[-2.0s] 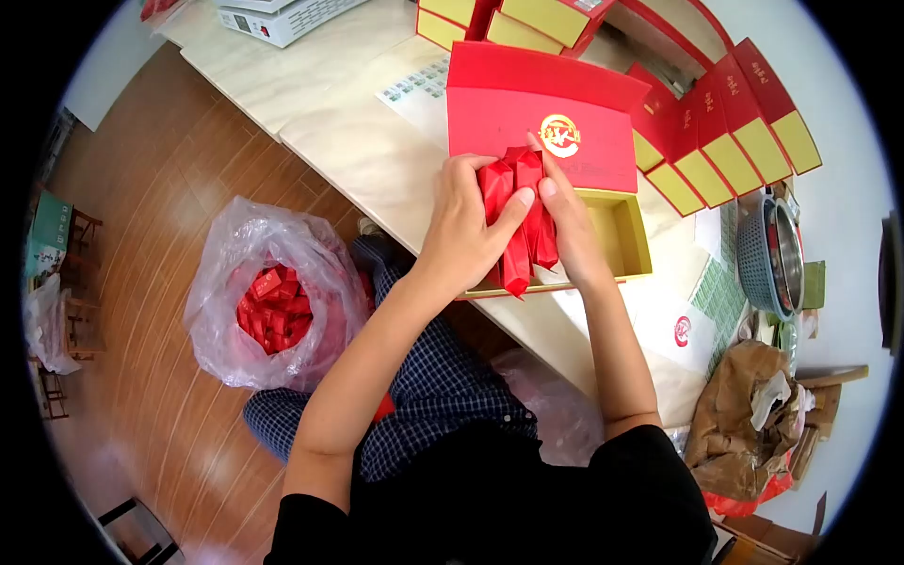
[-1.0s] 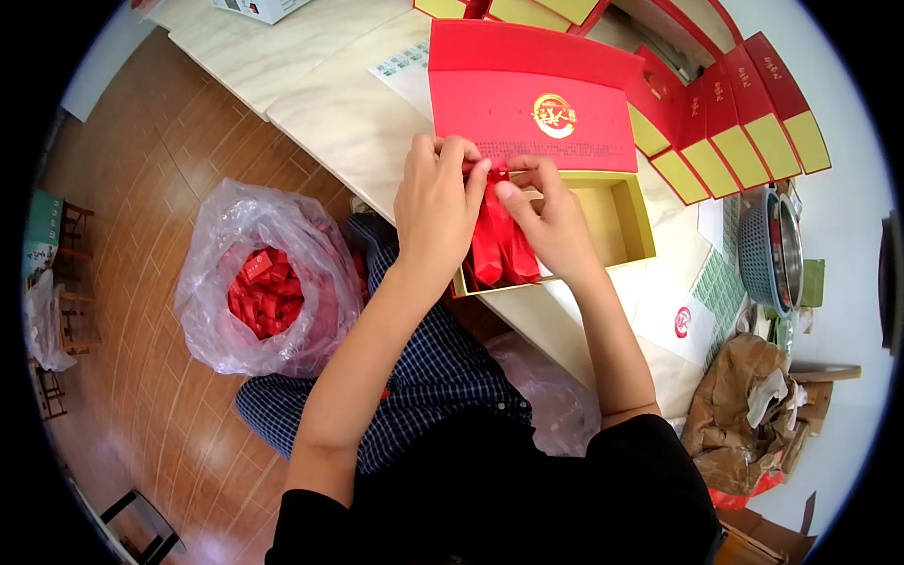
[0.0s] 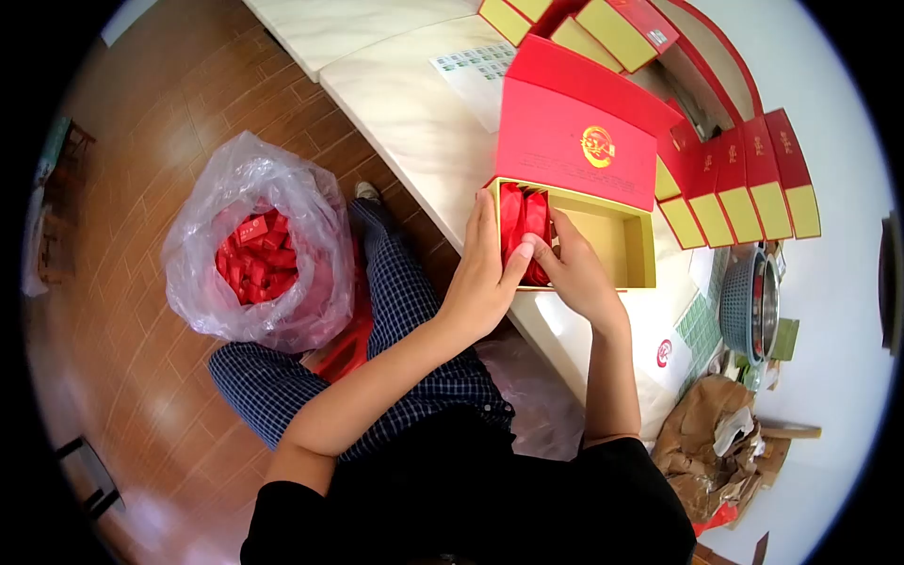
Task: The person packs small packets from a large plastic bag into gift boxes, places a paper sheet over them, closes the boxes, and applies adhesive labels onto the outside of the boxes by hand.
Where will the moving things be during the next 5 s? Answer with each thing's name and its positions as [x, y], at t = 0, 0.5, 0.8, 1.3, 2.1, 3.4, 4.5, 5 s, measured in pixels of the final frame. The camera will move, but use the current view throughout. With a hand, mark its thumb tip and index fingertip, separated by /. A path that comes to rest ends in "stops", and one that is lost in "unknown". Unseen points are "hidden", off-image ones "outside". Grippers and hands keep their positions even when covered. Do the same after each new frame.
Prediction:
red and gold gift box with hinged lid: [575, 194] [570, 198] [555, 200] [497, 140] stops
bunch of red foil packets: hidden hidden hidden hidden hidden [201, 254] [192, 270] [189, 280]
left hand: [526, 244]/[484, 189] [527, 257]/[479, 196] [516, 281]/[464, 204] [318, 244]/[320, 221] [183, 271]/[190, 265] [194, 252]/[197, 250] [187, 255]/[198, 269] [185, 265]/[189, 276]
right hand: [523, 241]/[537, 207] [526, 247]/[537, 208] [542, 238]/[559, 213] [443, 213]/[454, 219] [282, 278]/[278, 267] [205, 248]/[210, 250] [201, 277]/[191, 269] [214, 254]/[213, 252]

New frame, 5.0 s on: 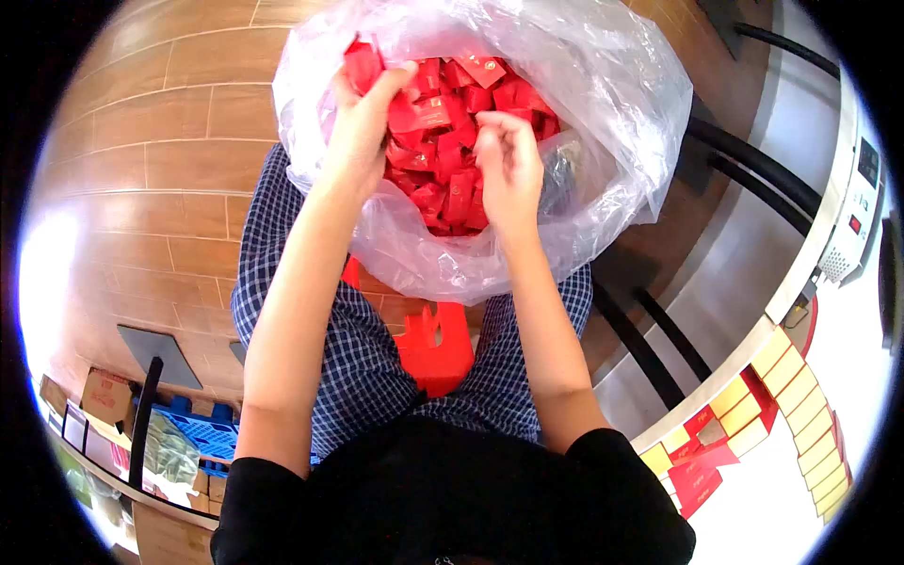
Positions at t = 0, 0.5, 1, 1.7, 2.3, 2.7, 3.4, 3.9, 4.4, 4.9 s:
bunch of red foil packets: [379, 88] [373, 93] [467, 143] [442, 113] [385, 70] [372, 71] [555, 293] [621, 495] [653, 530] [646, 490]
left hand: [411, 70]/[377, 67] [398, 66]/[376, 67] [489, 115]/[476, 107] [479, 146]/[425, 58] [434, 77]/[370, 49] [397, 49]/[369, 42] [588, 289]/[551, 207] [626, 496]/[657, 468] [651, 534]/[695, 518] [650, 499]/[675, 483]
right hand: [483, 135]/[481, 124] [428, 148]/[436, 108] [484, 124]/[484, 94] [466, 78]/[461, 66] [461, 83]/[449, 86] [366, 153]/[394, 147] [548, 369]/[588, 321] [615, 509]/[633, 493] [654, 534]/[672, 524] [662, 493]/[671, 474]

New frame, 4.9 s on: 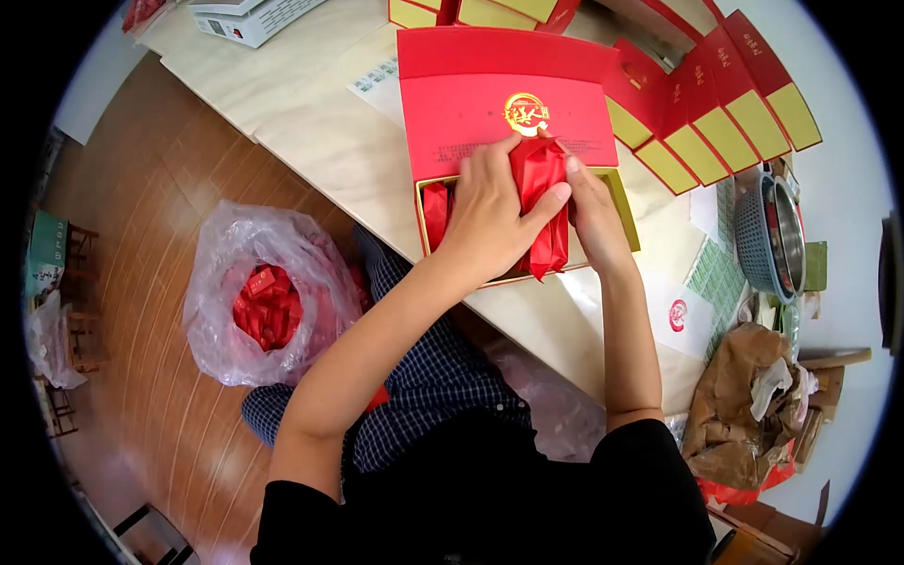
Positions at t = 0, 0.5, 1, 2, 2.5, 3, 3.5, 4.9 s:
red and gold gift box with hinged lid: [517, 172] [517, 172] [511, 185] [505, 190] [502, 192] [489, 148] [494, 142] [494, 142]
bunch of red foil packets: [439, 215] [439, 215] [439, 215] [439, 215] [445, 264] [450, 201] hidden hidden
bunch of red foil packets: [541, 202] [530, 231] [526, 238] [518, 260] [509, 247] [518, 170] hidden hidden
left hand: [558, 191]/[514, 138] [524, 176]/[505, 176] [521, 184]/[498, 185] [505, 219]/[506, 183] [462, 300]/[399, 232] [444, 261]/[394, 200] [201, 333]/[199, 326] [213, 319]/[222, 321]
right hand: [572, 156]/[544, 139] [543, 166]/[526, 177] [537, 170]/[522, 185] [522, 192]/[533, 190] [523, 203]/[536, 226] [484, 178]/[522, 162] [245, 297]/[245, 290] [254, 286]/[260, 279]

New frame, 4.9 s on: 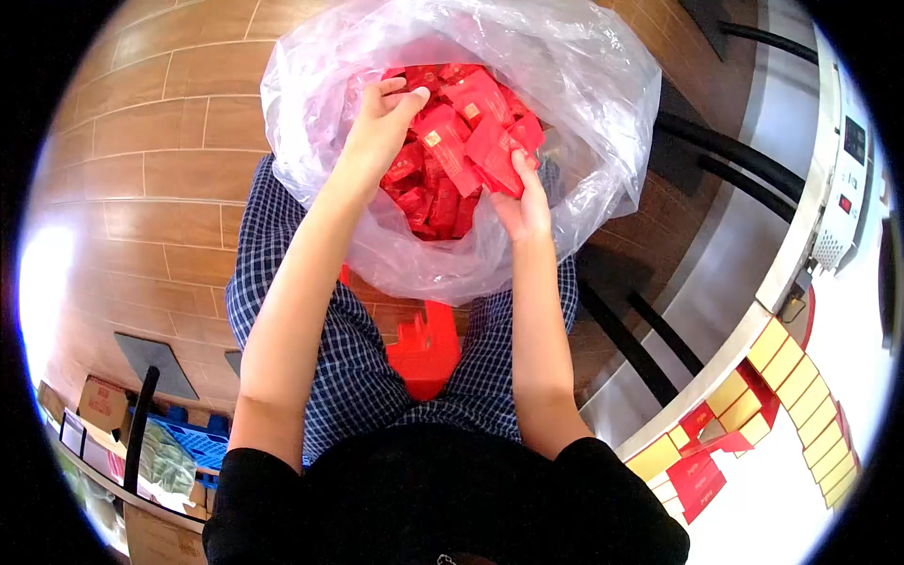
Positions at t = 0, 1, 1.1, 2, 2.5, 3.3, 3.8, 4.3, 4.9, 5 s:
bunch of red foil packets: [487, 141] [537, 189] [537, 203] [479, 175] [497, 165] [480, 389] [482, 464] [504, 481] [512, 497] [519, 487]
left hand: [426, 89]/[404, 80] [449, 107]/[461, 102] [483, 134]/[501, 151] [453, 124]/[409, 85] [494, 123]/[482, 98] [500, 333]/[506, 342] [475, 475]/[495, 399] [521, 492]/[518, 426] [514, 498]/[534, 460] [531, 497]/[544, 454]
right hand: [512, 153]/[513, 135] [613, 222]/[593, 171] [633, 238]/[619, 171] [506, 201]/[510, 148] [555, 159]/[527, 133] [508, 434]/[496, 358] [532, 488]/[559, 470] [527, 513]/[521, 497] [539, 492]/[545, 486] [588, 492]/[586, 471]

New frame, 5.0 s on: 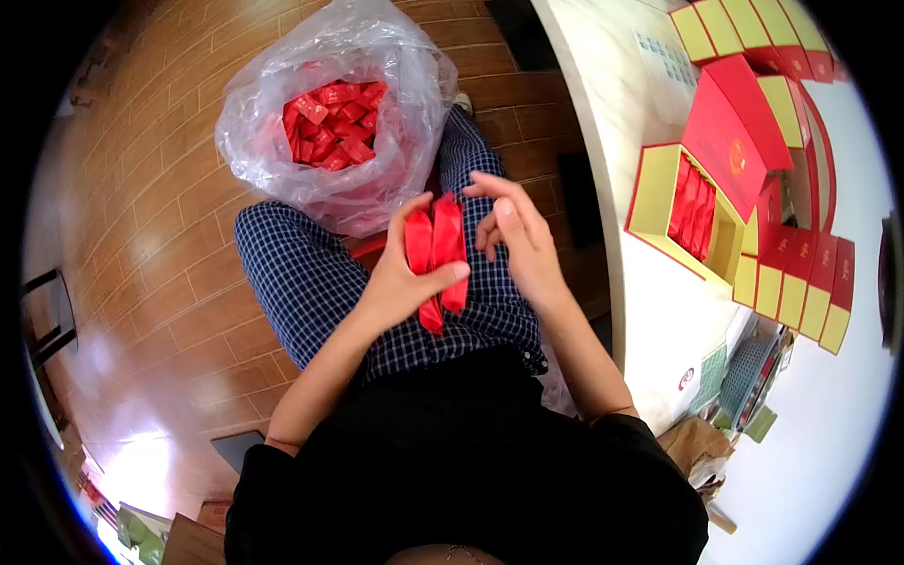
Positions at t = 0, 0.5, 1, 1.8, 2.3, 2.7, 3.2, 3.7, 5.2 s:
red and gold gift box with hinged lid: [712, 186] [712, 186] [712, 186] [712, 186] [706, 190] [711, 192] [715, 185] [676, 144] [676, 144]
bunch of red foil packets: [698, 220] [698, 220] [698, 220] [698, 220] [698, 220] [706, 220] [704, 196] hidden hidden
bunch of red foil packets: [435, 258] [477, 308] [750, 275] [725, 252] [720, 247] [700, 232] [718, 228] hidden hidden
left hand: [466, 271]/[425, 198] [492, 308]/[471, 247] [759, 293]/[773, 218] [749, 230]/[733, 203] [730, 234]/[747, 210] [695, 239]/[685, 168] [641, 189]/[624, 124] [219, 114]/[219, 108] [289, 82]/[282, 84]
right hand: [502, 199]/[476, 178] [496, 287]/[489, 252] [775, 271]/[772, 232] [747, 229]/[735, 214] [737, 233]/[747, 224] [722, 217]/[716, 228] [732, 196]/[750, 195] [326, 114]/[328, 112] [324, 95]/[322, 105]

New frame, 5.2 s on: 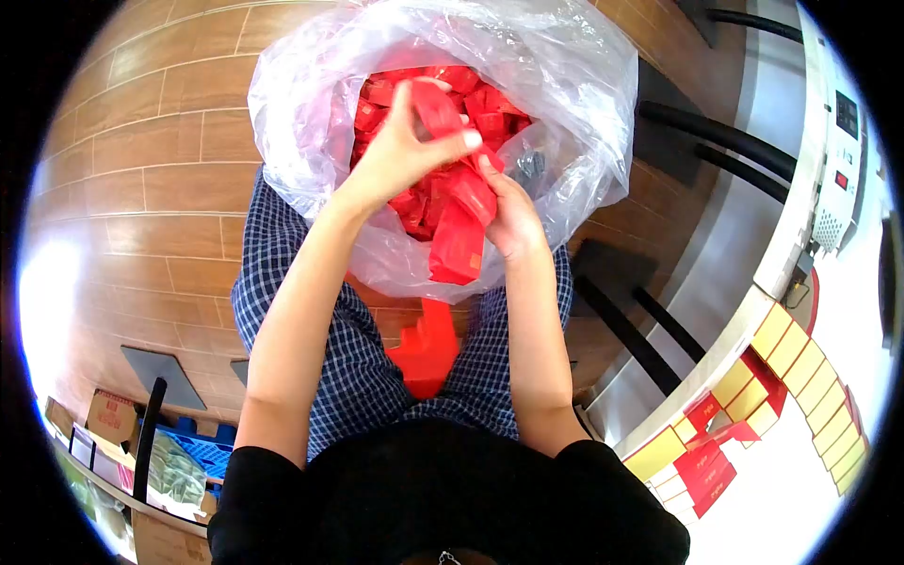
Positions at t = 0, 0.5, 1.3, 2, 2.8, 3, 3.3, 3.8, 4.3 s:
bunch of red foil packets: [458, 191] [475, 167] [474, 155] [473, 154] [453, 163] [459, 164] [452, 156] [429, 134] [389, 103]
left hand: [476, 135]/[442, 86] [454, 120]/[448, 108] [480, 188]/[463, 108] [460, 191]/[476, 121] [475, 131]/[465, 121] [481, 138]/[471, 129] [447, 107]/[465, 128] [444, 108]/[434, 105] [398, 81]/[386, 82]
right hand: [486, 156]/[467, 150] [529, 154]/[508, 172] [470, 142]/[482, 112] [497, 152]/[491, 136] [604, 119]/[585, 121] [617, 133]/[585, 130] [636, 127]/[583, 125] [497, 89]/[473, 142] [406, 210]/[403, 198]

